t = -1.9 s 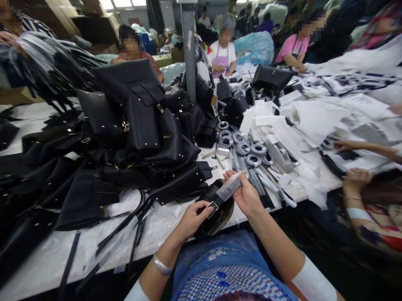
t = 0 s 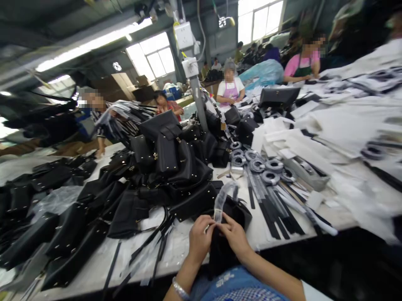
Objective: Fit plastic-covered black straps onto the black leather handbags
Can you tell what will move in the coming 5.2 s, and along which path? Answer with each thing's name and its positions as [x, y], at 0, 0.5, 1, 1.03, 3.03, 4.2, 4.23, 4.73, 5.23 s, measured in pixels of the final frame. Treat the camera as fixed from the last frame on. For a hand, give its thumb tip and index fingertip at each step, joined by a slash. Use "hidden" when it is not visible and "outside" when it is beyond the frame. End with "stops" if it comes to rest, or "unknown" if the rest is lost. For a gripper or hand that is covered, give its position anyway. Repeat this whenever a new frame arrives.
black leather handbag: [229, 227] [231, 228] hidden hidden hidden hidden hidden [229, 216] [229, 216]
bundle of plastic-covered black straps: [124, 119] [124, 119] [124, 119] [124, 119] [109, 154] [157, 148] [161, 146] [277, 72] [247, 162]
left hand: [216, 224]/[219, 225] [217, 240]/[219, 239] [137, 193]/[143, 191] [131, 190]/[138, 188] [112, 152]/[117, 149] [161, 171]/[167, 159] [173, 170]/[179, 158] [270, 35]/[297, 26] [244, 164]/[244, 165]
right hand: [218, 224]/[219, 212] [215, 227]/[214, 233] [186, 203]/[183, 203] [186, 203]/[183, 203] [110, 153]/[122, 149] [187, 163]/[192, 161] [187, 163]/[192, 161] [308, 17]/[308, 53] [244, 177]/[249, 169]

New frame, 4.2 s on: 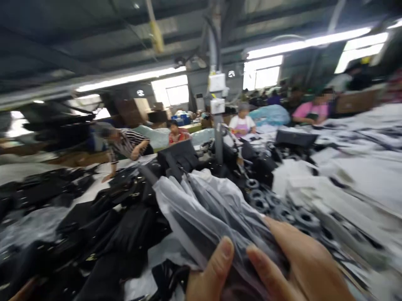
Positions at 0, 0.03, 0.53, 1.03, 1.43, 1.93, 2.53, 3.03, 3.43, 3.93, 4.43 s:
plastic-covered black strap with buckle: [283, 277] [283, 277] [283, 277] [283, 277] [283, 277] [280, 289] outside outside outside outside outside
bundle of plastic-covered black straps: [217, 219] [220, 217] [355, 132] [277, 215] [267, 219] [264, 214] stops
left hand: [211, 253]/[210, 222] [232, 256]/[229, 224] [383, 102]/outside [278, 218]/[276, 218] [254, 233]/[254, 235] outside/[247, 300] outside outside outside outside outside
right hand: [268, 258]/[259, 241] [268, 258]/[259, 241] outside [278, 236]/[280, 223] [283, 251]/[280, 233] [297, 292]/[277, 280] [258, 299]/outside outside outside outside outside

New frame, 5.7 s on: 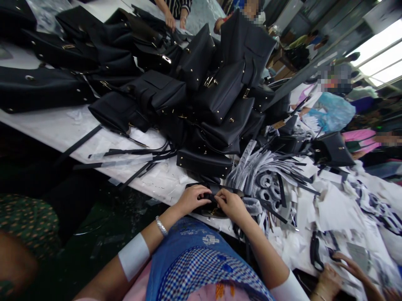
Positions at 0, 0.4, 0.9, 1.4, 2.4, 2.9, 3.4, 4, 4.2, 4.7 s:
black leather handbag: [209, 205] [209, 204] [213, 203] [212, 203] [212, 203] [212, 203] [218, 202] [222, 205] [224, 209] [233, 219]
plastic-covered black strap with buckle: [246, 203] [247, 204] [250, 205] [246, 202] [245, 202] [248, 204] [233, 207] [239, 208] [243, 206] [254, 204]
left hand: [211, 202]/[212, 194] [209, 204]/[212, 194] [209, 200]/[211, 193] [210, 200]/[211, 193] [210, 202]/[211, 194] [207, 196]/[210, 191] [202, 192]/[200, 184] [202, 198]/[200, 189] [202, 199]/[199, 191] [179, 207]/[175, 201]
right hand: [217, 197]/[217, 200] [216, 195]/[217, 199] [218, 194]/[217, 197] [214, 196]/[214, 198] [217, 196]/[216, 194] [210, 203]/[211, 188] [234, 202]/[234, 191] [232, 206]/[230, 211] [242, 200]/[234, 208] [295, 202]/[279, 198]

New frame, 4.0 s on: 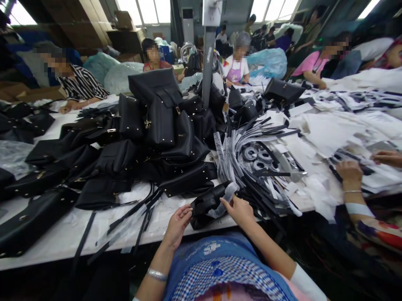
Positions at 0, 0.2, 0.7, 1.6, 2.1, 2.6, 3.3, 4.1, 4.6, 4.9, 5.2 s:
black leather handbag: [210, 206] [213, 207] [224, 210] [232, 212] [239, 203] [204, 206] [220, 202] [223, 198] [209, 204] [188, 213] [179, 217]
plastic-covered black strap with buckle: [226, 197] [231, 195] [240, 187] [251, 184] [270, 179] [192, 184] [223, 186] [213, 185] stops
left hand: [191, 212]/[190, 206] [192, 213]/[190, 207] [185, 232]/[181, 229] [221, 209]/[220, 209] [224, 222]/[219, 222] [192, 216]/[186, 226] [221, 216]/[214, 218] [238, 210]/[235, 214] [213, 207]/[210, 196] [191, 217]/[183, 205] [182, 232]/[170, 234]
right hand: [222, 199]/[228, 204] [225, 189]/[227, 199] [255, 162]/[246, 167] [245, 189]/[236, 191] [232, 208]/[231, 209] [210, 204]/[203, 188] [230, 224]/[221, 204] [244, 214]/[239, 210] [242, 216]/[237, 211] [237, 216]/[231, 212] [219, 214]/[213, 211]

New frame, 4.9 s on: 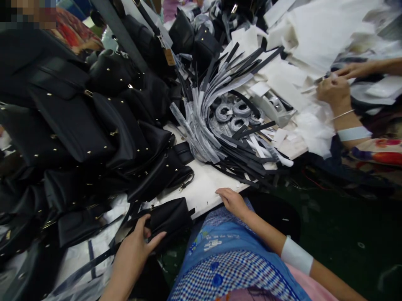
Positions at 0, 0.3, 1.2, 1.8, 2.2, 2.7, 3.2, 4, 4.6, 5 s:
black leather handbag: [160, 224] [148, 236] [165, 222] [172, 217] [171, 215] [170, 212] [172, 210] [170, 213] [166, 215] [164, 216]
bundle of plastic-covered black straps: [204, 121] [204, 121] [200, 123] [203, 118] [201, 120] [210, 107] [210, 111] [209, 112] [205, 118] [207, 114]
left hand: [161, 230]/[150, 219] [149, 258]/[137, 266] [179, 220]/[176, 220] [190, 207]/[187, 208] [190, 204]/[187, 207] [191, 203]/[187, 207] [190, 201]/[187, 205] [191, 202]/[187, 205] [189, 202]/[187, 205] [188, 204]/[187, 205]
right hand: [221, 196]/[214, 193] [203, 201]/[196, 199] [226, 149]/[221, 144] [227, 144]/[224, 137] [215, 153]/[210, 147] [219, 131]/[220, 127] [224, 145]/[220, 143] [218, 137]/[211, 128] [202, 150]/[202, 143] [202, 147]/[200, 138]

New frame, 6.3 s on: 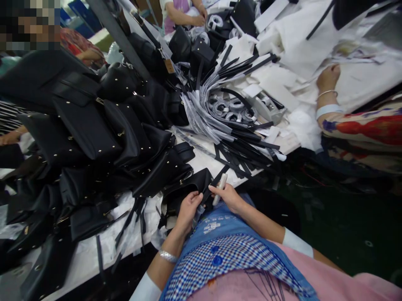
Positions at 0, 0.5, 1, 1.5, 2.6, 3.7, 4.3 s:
white-handled screwdriver: [220, 189] [227, 194] [229, 205] [224, 194] [224, 192] [215, 204] [210, 203]
left hand: [204, 194]/[203, 193] [203, 193]/[201, 205] [208, 197]/[203, 206] [207, 197]/[208, 201] [209, 201]/[207, 198] [209, 202]/[207, 204] [207, 203]/[208, 206]
right hand: [209, 187]/[214, 190] [212, 198]/[214, 199] [214, 205]/[215, 205] [212, 195]/[218, 200] [217, 192]/[219, 194] [216, 207]/[212, 204] [213, 205]/[211, 202]

